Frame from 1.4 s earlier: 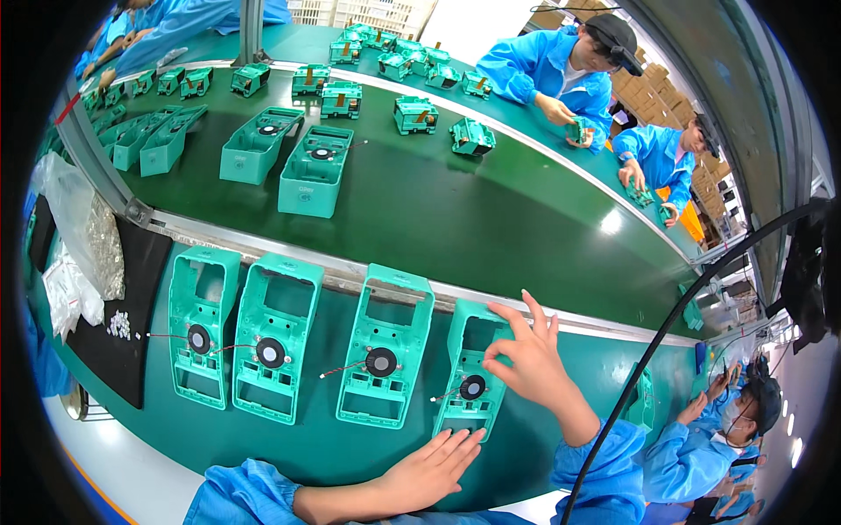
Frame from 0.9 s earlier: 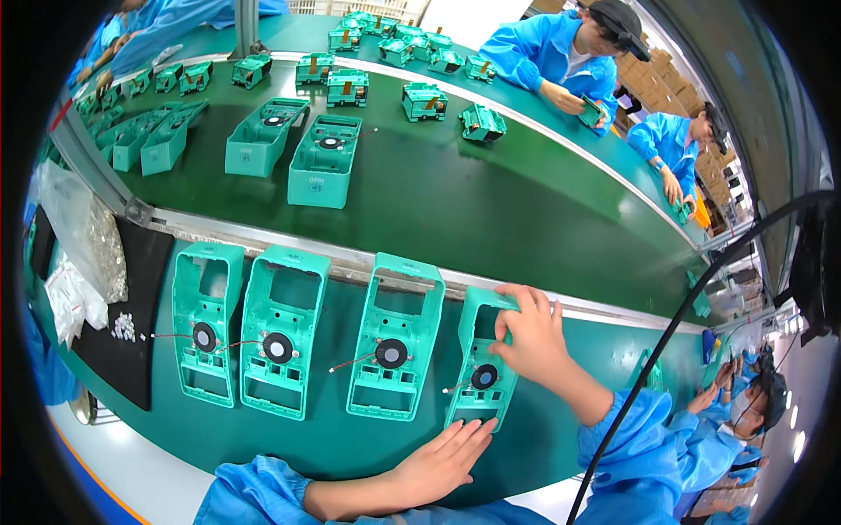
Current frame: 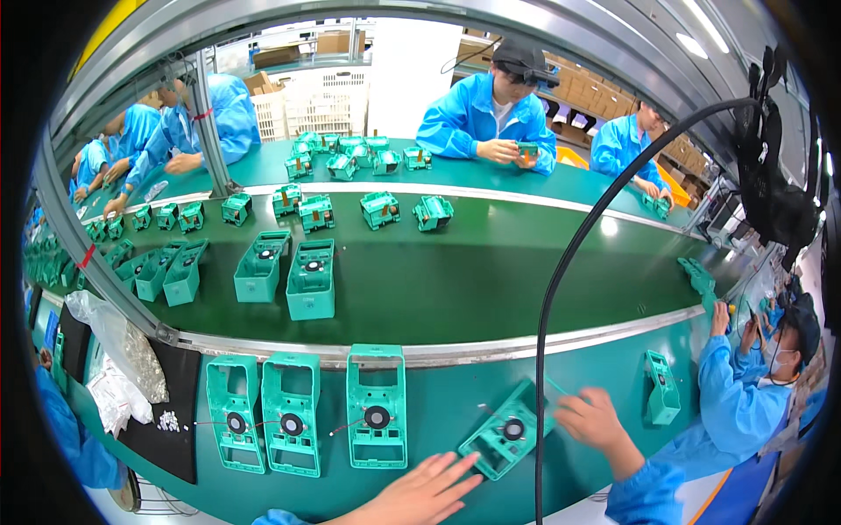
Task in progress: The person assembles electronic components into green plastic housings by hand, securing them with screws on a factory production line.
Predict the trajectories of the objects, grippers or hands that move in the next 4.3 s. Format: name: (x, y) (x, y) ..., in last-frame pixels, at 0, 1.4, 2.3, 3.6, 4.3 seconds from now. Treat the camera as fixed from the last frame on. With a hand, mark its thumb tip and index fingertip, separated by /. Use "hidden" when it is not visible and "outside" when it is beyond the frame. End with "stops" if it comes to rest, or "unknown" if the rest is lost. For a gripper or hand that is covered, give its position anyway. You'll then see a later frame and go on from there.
green plastic housing with fan: (513, 428) hidden (696, 361) stops
green plastic housing with fan: (311, 278) (505, 414) (456, 428) (450, 426) (446, 437)
left hand: (457, 507)/(474, 478) (450, 467)/(464, 460) (177, 433)/(174, 434) (462, 475)/(466, 473) (463, 512)/(473, 499)
right hand: (565, 422)/(559, 418) (515, 444)/(516, 404) (469, 416)/(481, 380) (467, 472)/(470, 468) (460, 427)/(464, 424)

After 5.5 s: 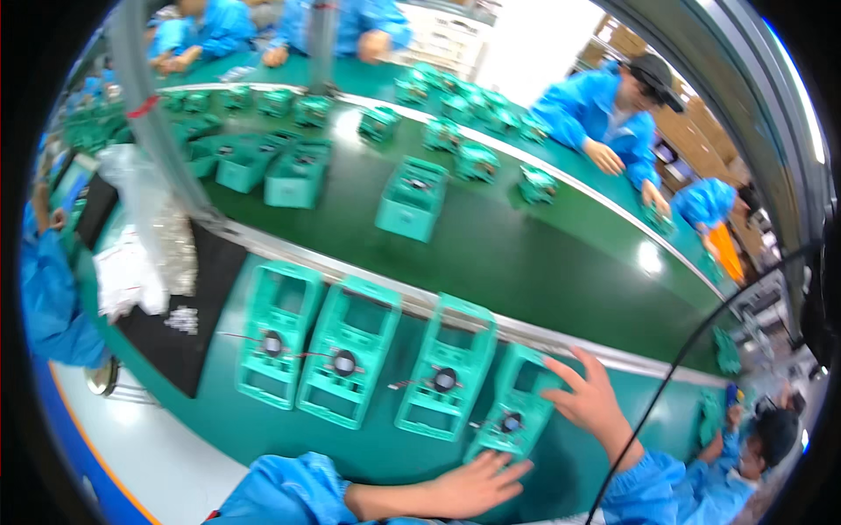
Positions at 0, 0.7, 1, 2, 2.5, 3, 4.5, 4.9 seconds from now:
green plastic housing with fan: (514, 409) (662, 416) (687, 413) (695, 422) stops
green plastic housing with fan: (447, 369) (447, 369) (447, 369) (447, 369) (457, 376) (456, 373) (678, 418) (697, 414)
left hand: (498, 495)/(514, 482) (185, 350)/(179, 343) (171, 332)/(168, 331) (479, 466)/(486, 483) (457, 471)/(454, 454) (458, 467)/(451, 453) (499, 403)/(509, 379) (444, 399)/(452, 373)

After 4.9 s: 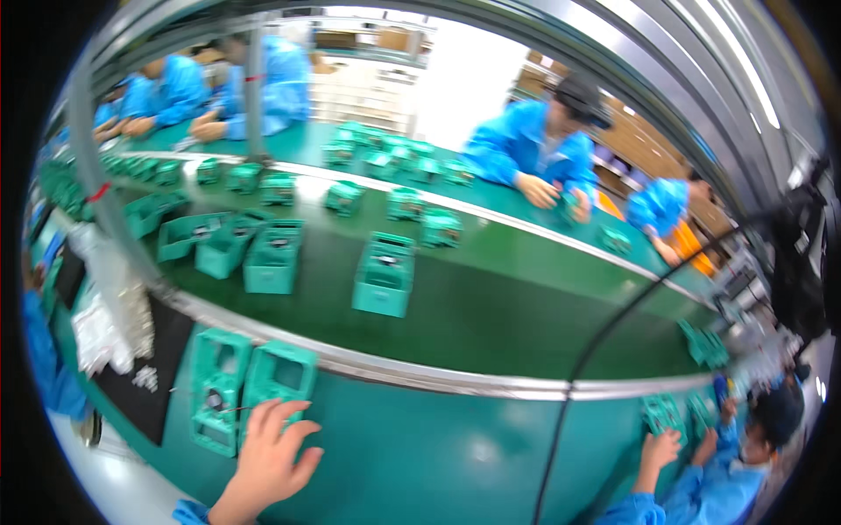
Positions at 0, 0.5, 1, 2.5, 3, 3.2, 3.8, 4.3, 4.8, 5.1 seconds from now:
green plastic housing with fan: (656, 417) (645, 436) stops
green plastic housing with fan: (385, 274) (376, 273) (426, 449) (371, 452) stops
left hand: (315, 455)/(312, 433) (222, 469)/(209, 449) (132, 421)/(127, 408) outside (355, 508)/(370, 523) (343, 494)/(354, 517) (353, 498)/(369, 517) (351, 505)/(354, 509) (354, 509)/(353, 518) (354, 505)/(365, 511)
right hand: (651, 439)/(666, 432) (359, 290)/(374, 283) (484, 424)/(477, 426) outside (366, 510)/(363, 502) (363, 501)/(358, 495) (366, 499)/(368, 498) (359, 506)/(362, 504) stops

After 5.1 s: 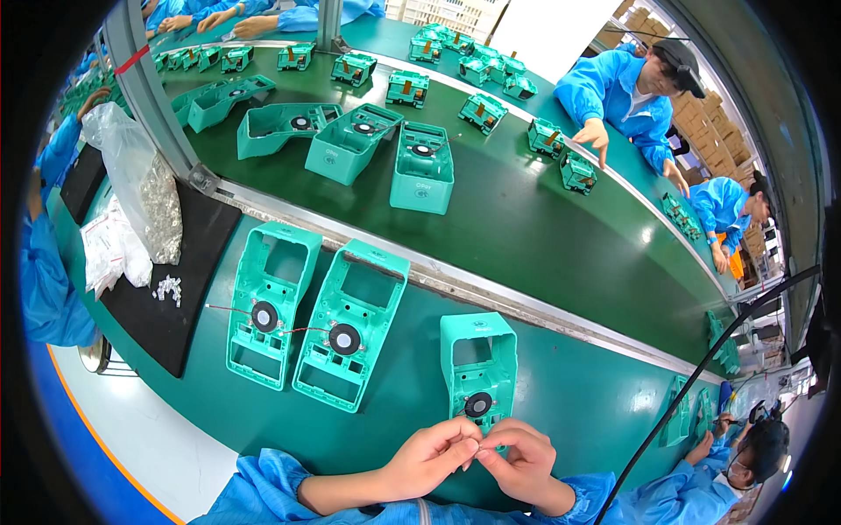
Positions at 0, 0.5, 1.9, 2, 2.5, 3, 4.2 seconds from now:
green plastic housing with fan: (480, 377) (480, 377) (476, 384) (476, 385) (476, 385) (480, 379) (686, 420)
left hand: (472, 445)/(479, 451) (482, 464)/(488, 455) (480, 490)/(493, 472) (473, 485)/(486, 468) (469, 483)/(481, 469) (467, 483)/(484, 467) (463, 483)/(473, 473)
right hand: (474, 451)/(481, 444) (481, 459)/(491, 462) (501, 385)/(509, 379) (493, 383)/(498, 379) (489, 371)/(490, 368) (497, 356)/(492, 348) (583, 278)/(591, 267)

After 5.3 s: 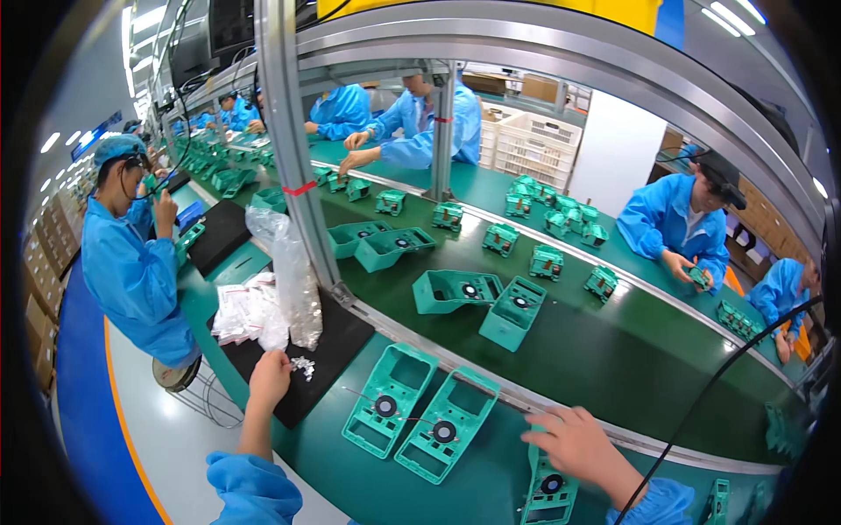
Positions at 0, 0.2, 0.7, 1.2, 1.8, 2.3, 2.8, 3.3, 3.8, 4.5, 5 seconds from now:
green plastic housing with fan: (552, 479) (500, 456) stops
green plastic housing with fan: (513, 314) (525, 305) (559, 313) (622, 492) (575, 459) (569, 457) (569, 457) (552, 465) (551, 466) (553, 467) (677, 495)
left hand: (288, 367)/(283, 365) (290, 362)/(286, 363) (274, 362)/(270, 364) (377, 384)/(376, 389) (429, 424)/(425, 427) (538, 479)/(539, 477) (558, 501)/(557, 499) outside outside outside (299, 398)/(296, 380)
right hand: (544, 442)/(528, 435) (502, 336)/(507, 332) (586, 339)/(585, 333) (666, 482)/(664, 476) (605, 463)/(601, 457) (576, 484)/(577, 476) (556, 500)/(569, 496) (569, 463)/(574, 462) (565, 462)/(568, 461) (594, 463)/(582, 457) outside

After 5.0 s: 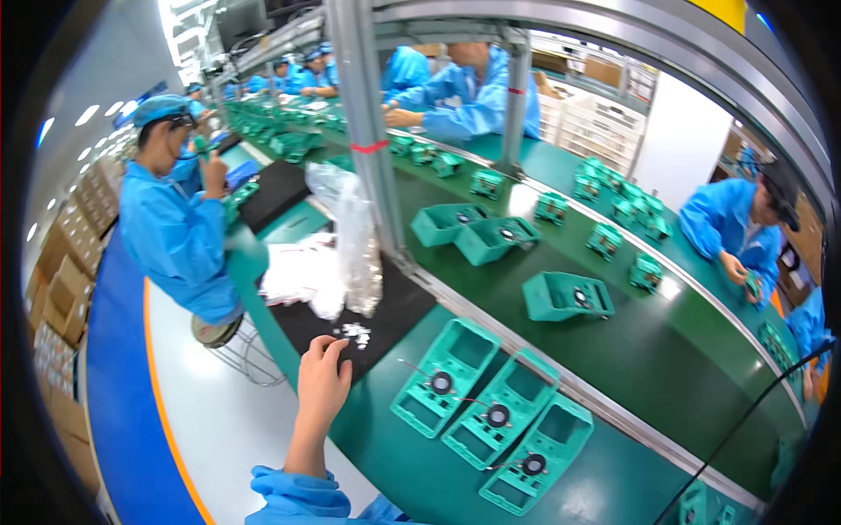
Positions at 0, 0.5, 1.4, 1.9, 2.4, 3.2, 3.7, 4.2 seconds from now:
green plastic housing with fan: (692, 505) (717, 504) stops
green plastic housing with fan: (568, 297) (568, 297) (614, 313) (601, 463) (611, 444) (611, 444) (593, 464) (592, 464)
left hand: (346, 365)/(345, 346) (343, 344)/(337, 343) (361, 375)/(362, 381) (551, 460)/(547, 452) (587, 485)/(596, 476) (592, 501)/(598, 489) outside/(578, 522) outside/(574, 523)
right hand: outside (706, 520)/(714, 522) (589, 329)/(596, 321) (600, 420)/(599, 428) (592, 488)/(604, 481) (594, 498)/(607, 492) (612, 458)/(615, 457) (606, 458)/(610, 459)

